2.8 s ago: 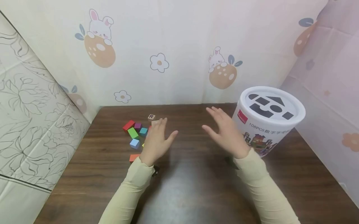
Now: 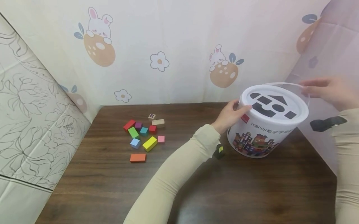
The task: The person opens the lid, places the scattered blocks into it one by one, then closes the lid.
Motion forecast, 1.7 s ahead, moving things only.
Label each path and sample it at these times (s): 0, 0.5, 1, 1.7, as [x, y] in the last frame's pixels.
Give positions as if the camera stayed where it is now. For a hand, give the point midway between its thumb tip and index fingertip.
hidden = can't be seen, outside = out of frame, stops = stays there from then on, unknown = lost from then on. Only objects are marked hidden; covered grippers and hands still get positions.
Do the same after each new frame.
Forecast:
right hand: [305, 84] [297, 87] [287, 81] unknown

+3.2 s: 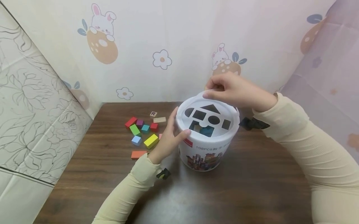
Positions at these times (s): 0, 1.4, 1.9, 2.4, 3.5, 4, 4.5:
right hand: [211, 97] [219, 96] unknown

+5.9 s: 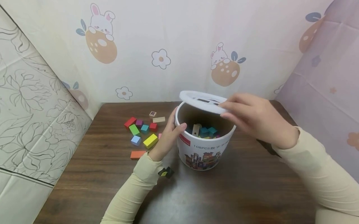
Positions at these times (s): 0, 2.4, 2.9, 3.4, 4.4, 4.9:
white shape-sorter lid: [209, 103] hidden hidden [254, 125] stops

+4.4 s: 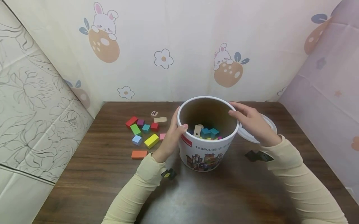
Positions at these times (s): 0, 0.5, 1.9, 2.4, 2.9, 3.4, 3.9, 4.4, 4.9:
yellow rectangular block: [151, 141] [151, 141] [151, 141] [154, 138] [154, 136] [157, 117] [184, 106] [211, 113] [216, 122]
left hand: [190, 115] [190, 115] [160, 134] [159, 141] [159, 137] [165, 117] [192, 106] [220, 113] [224, 122]

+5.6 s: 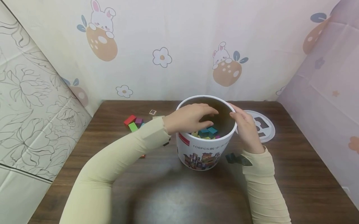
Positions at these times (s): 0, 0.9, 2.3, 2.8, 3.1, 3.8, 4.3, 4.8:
orange rectangular block: [142, 156] [142, 156] [140, 152] [143, 138] [148, 123] [190, 103] [215, 111] [216, 122]
left hand: [221, 120] [158, 134] [144, 153] [148, 141] [152, 125] [196, 106] [221, 111] [223, 124]

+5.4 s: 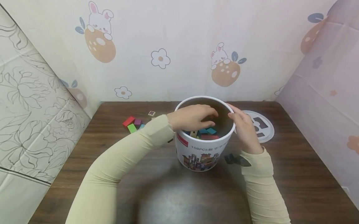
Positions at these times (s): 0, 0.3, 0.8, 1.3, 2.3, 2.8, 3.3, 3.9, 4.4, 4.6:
light blue cube: [133, 144] [133, 144] [133, 144] [133, 144] [131, 143] [140, 129] [156, 113] [199, 110] [214, 118] [213, 121]
left hand: [222, 122] [214, 114] [172, 105] [145, 130] [139, 142] [148, 128] [165, 110] [208, 110] [224, 118] [222, 122]

